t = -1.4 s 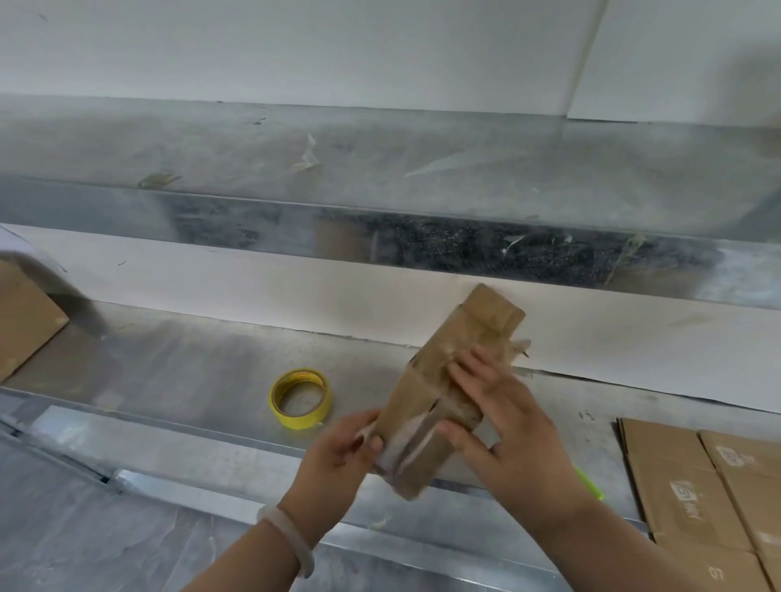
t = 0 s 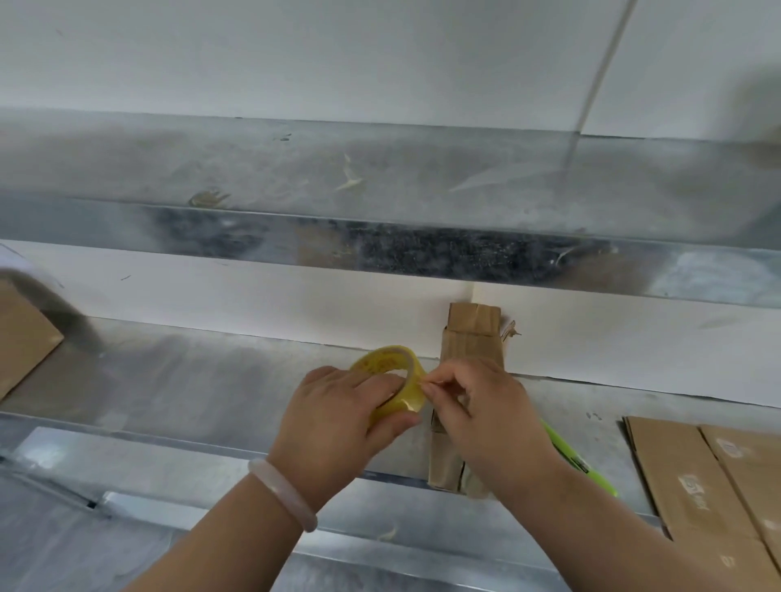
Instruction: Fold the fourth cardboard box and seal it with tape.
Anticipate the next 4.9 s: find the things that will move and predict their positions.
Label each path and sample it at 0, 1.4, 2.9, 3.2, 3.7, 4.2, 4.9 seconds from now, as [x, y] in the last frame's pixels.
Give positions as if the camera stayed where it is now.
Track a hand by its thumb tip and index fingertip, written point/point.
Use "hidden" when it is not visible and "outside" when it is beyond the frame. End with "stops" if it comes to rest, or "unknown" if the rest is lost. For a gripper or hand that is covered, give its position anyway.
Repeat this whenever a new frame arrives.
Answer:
yellow tape roll: [388, 382] [397, 411] [393, 423] [392, 428] [408, 429] [398, 433] [392, 432]
green utility knife: [574, 456] [574, 456] [574, 456] [574, 456] [574, 456] [571, 441] [395, 447]
left hand: [421, 412]/[404, 396] [432, 421]/[387, 417] [428, 451]/[420, 409] [414, 446]/[418, 400] [432, 427]/[429, 433] [413, 429]/[416, 427] [415, 431]/[413, 431]
right hand: [424, 384]/[423, 389] [538, 435]/[532, 444] [470, 432]/[460, 405] [473, 429]/[462, 402] [543, 427]/[545, 379] [583, 470]/[574, 472] [419, 492]/[424, 430]

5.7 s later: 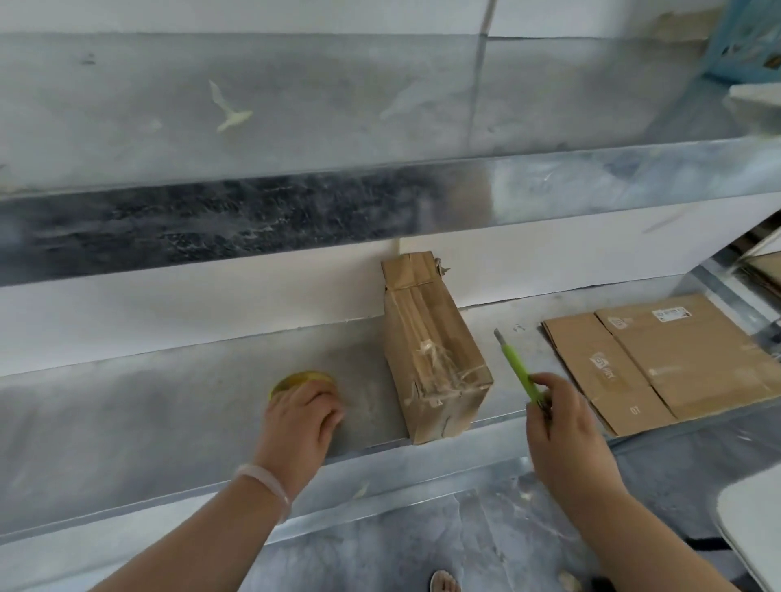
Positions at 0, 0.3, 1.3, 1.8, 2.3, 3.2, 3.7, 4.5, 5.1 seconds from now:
small worn cardboard box: [433, 350] [433, 350] [432, 348] [433, 352] [453, 349] [430, 351] [440, 351] stops
yellow tape roll: [301, 395] [310, 411] [324, 416] [324, 416] [324, 416] [317, 409] [370, 380] [392, 422] [390, 412]
green utility knife: [522, 375] [500, 375] [552, 394] stops
left hand: [337, 412]/[338, 419] [345, 427]/[343, 417] [418, 360]/[407, 336] [437, 354]/[429, 332] [396, 413]/[407, 399] [321, 431]/[324, 419] [395, 400]/[386, 375] [410, 413]/[388, 416] [428, 405]/[368, 419]
right hand: [531, 403]/[529, 382] [516, 387]/[506, 371] [475, 353]/[441, 350] [481, 351]/[448, 348] [507, 390]/[549, 325] [436, 409]/[423, 340] [401, 372]/[405, 373] [483, 344]/[478, 358] [520, 351]/[515, 365]

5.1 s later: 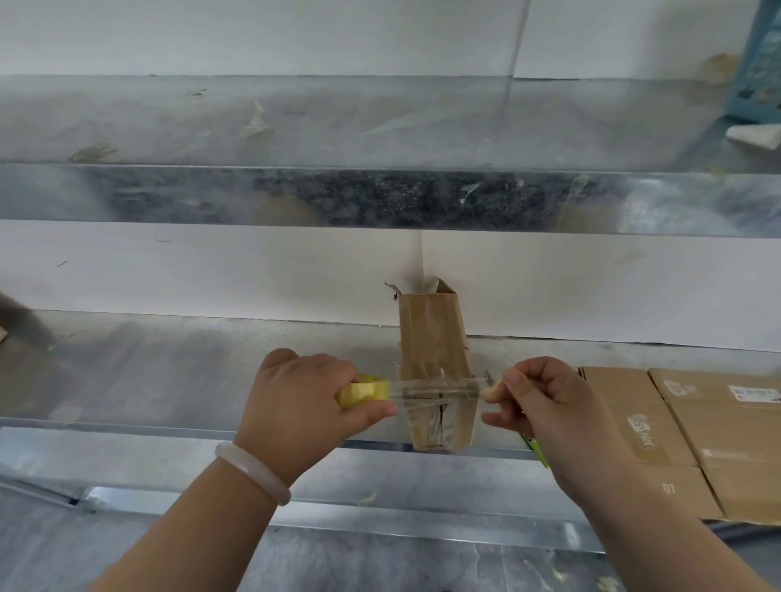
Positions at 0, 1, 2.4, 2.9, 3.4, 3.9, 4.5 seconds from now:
yellow tape roll: [359, 392] [383, 394] [377, 392] [367, 392] [367, 403] [362, 403] [360, 403]
green utility knife: [531, 442] [531, 442] [531, 442] [531, 442] [531, 442] [529, 399] [408, 409]
left hand: [392, 395]/[347, 398] [417, 398]/[374, 397] [398, 400]/[401, 373] [395, 408]/[395, 361] [391, 386]/[392, 394] [388, 393]/[390, 385] [389, 386]/[389, 390]
right hand: [510, 376]/[501, 387] [483, 395]/[493, 415] [432, 387]/[420, 360] [434, 385]/[422, 357] [488, 378]/[496, 335] [528, 416]/[524, 415] [405, 463]/[403, 412]

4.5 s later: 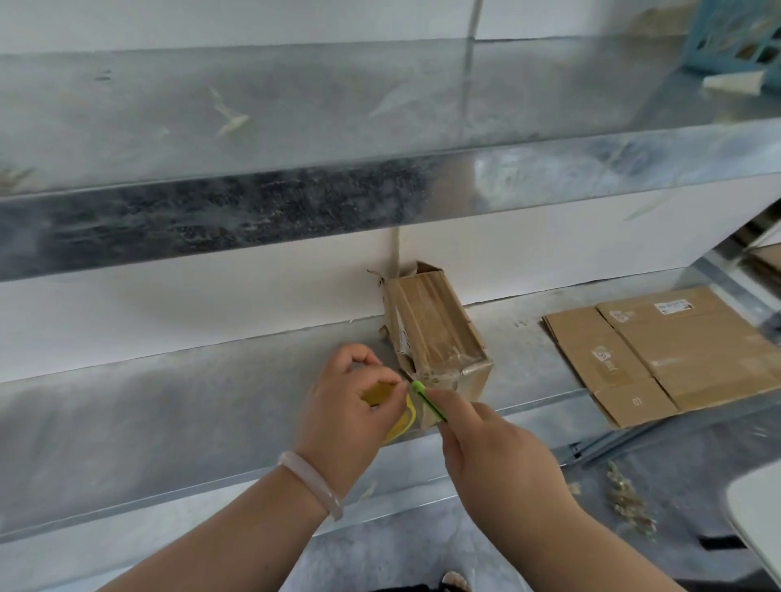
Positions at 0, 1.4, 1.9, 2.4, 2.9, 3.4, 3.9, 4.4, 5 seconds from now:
small worn cardboard box: [434, 342] [434, 342] [434, 342] [446, 333] [465, 329] [490, 352] [442, 354] [429, 358] [434, 352]
yellow tape roll: [384, 410] [328, 391] [342, 400] [332, 402] stops
green utility knife: [430, 402] [500, 345] [548, 384] stops
left hand: [404, 384]/[404, 387] [356, 389]/[354, 395] [369, 397]/[366, 378] [441, 344]/[431, 320] [476, 340]/[424, 293] [429, 346]/[403, 312] [381, 344]/[384, 326] [397, 324]/[390, 323] [414, 322]/[392, 316]
right hand: [438, 455]/[426, 406] [518, 366]/[494, 334] [515, 347]/[505, 315] [470, 340]/[455, 315] [500, 341]/[481, 326] [534, 354]/[527, 320] [481, 316]/[480, 298] [465, 316]/[460, 300] [432, 318]/[450, 299]

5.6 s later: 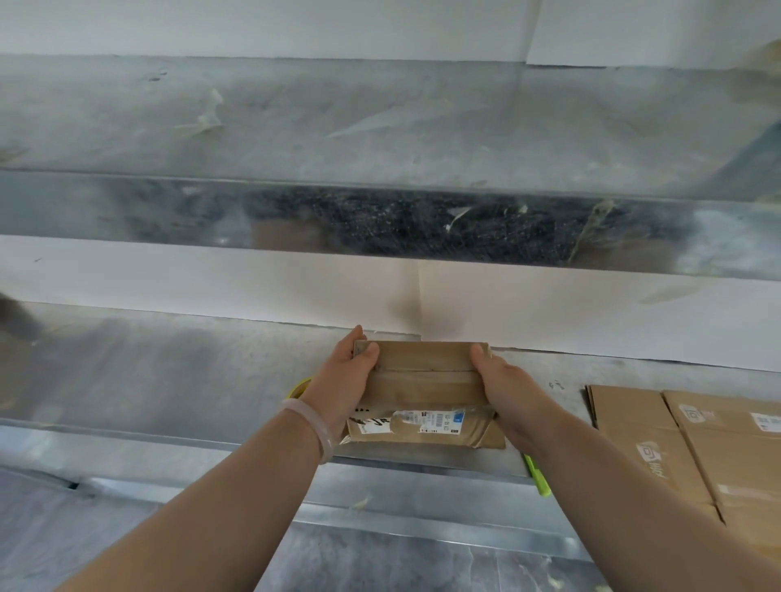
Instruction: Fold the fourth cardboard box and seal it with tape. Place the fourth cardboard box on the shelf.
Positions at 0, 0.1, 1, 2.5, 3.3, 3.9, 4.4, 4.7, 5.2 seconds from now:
small worn cardboard box: [421, 394] [423, 395] [436, 417] [445, 396] outside outside outside outside outside
left hand: [375, 339]/[362, 322] [373, 341]/[368, 341] [347, 370]/[355, 383] [376, 360]/[361, 336] outside outside outside outside outside
right hand: [469, 342]/[453, 362] [477, 336]/[458, 373] [503, 387]/[496, 397] [526, 383]/[553, 330] [92, 326]/[91, 328] outside outside outside outside

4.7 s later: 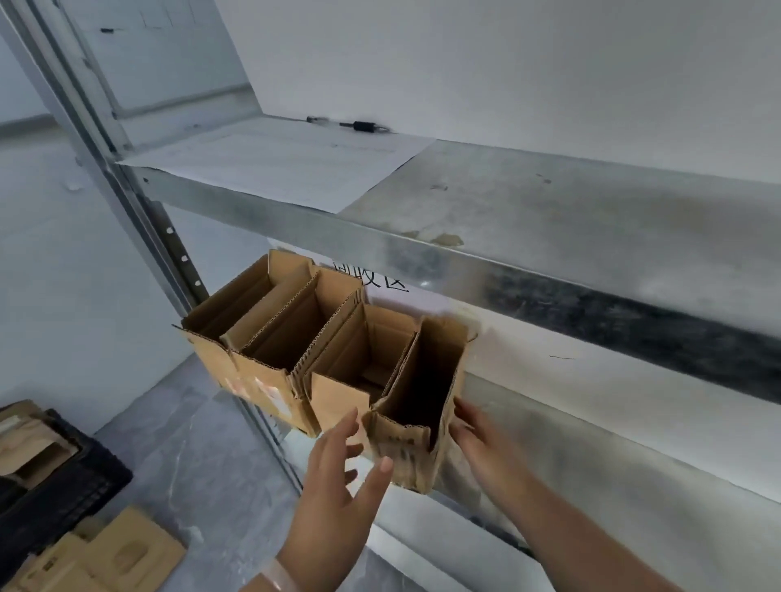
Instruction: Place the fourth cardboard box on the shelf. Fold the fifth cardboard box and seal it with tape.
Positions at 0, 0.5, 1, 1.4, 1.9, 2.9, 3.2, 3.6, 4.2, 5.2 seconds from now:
small worn cardboard box: [421, 405] [441, 447] hidden hidden hidden hidden hidden hidden hidden hidden
left hand: [393, 454]/[362, 402] outside unknown
right hand: [447, 408]/[442, 390] outside unknown

